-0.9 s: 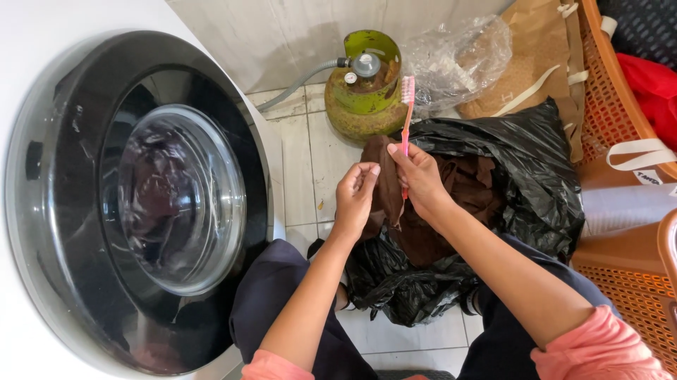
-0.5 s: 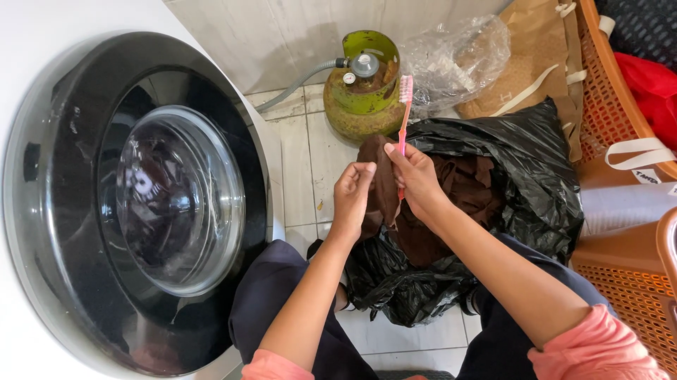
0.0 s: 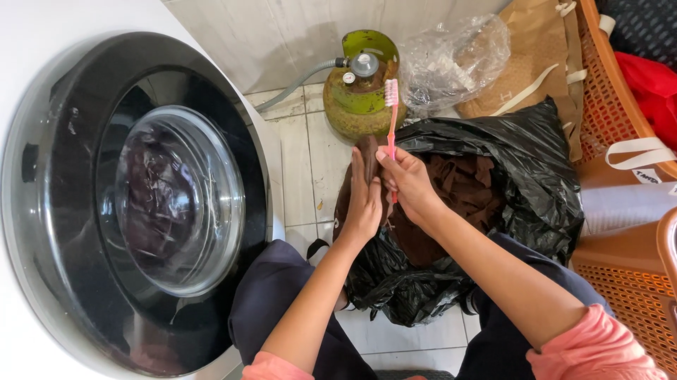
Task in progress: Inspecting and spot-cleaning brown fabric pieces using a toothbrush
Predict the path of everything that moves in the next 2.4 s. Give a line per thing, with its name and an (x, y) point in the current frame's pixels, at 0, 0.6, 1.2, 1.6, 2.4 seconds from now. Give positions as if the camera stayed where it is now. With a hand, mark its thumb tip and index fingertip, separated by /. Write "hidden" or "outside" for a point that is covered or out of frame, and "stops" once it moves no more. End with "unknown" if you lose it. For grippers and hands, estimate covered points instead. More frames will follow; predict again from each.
pink toothbrush: (391, 135) (393, 137) (387, 154) (378, 147) (387, 162)
brown fabric piece: (370, 169) (372, 188) (343, 178) (346, 178) (342, 172)
left hand: (376, 179)/(356, 149) (363, 164)/(354, 137) (301, 160)/(321, 150) (302, 160)/(322, 148) (299, 159)/(316, 145)
right hand: (376, 154)/(373, 151) (375, 163)/(382, 152) (394, 177)/(388, 161) (390, 172)/(383, 151) (399, 193)/(394, 173)

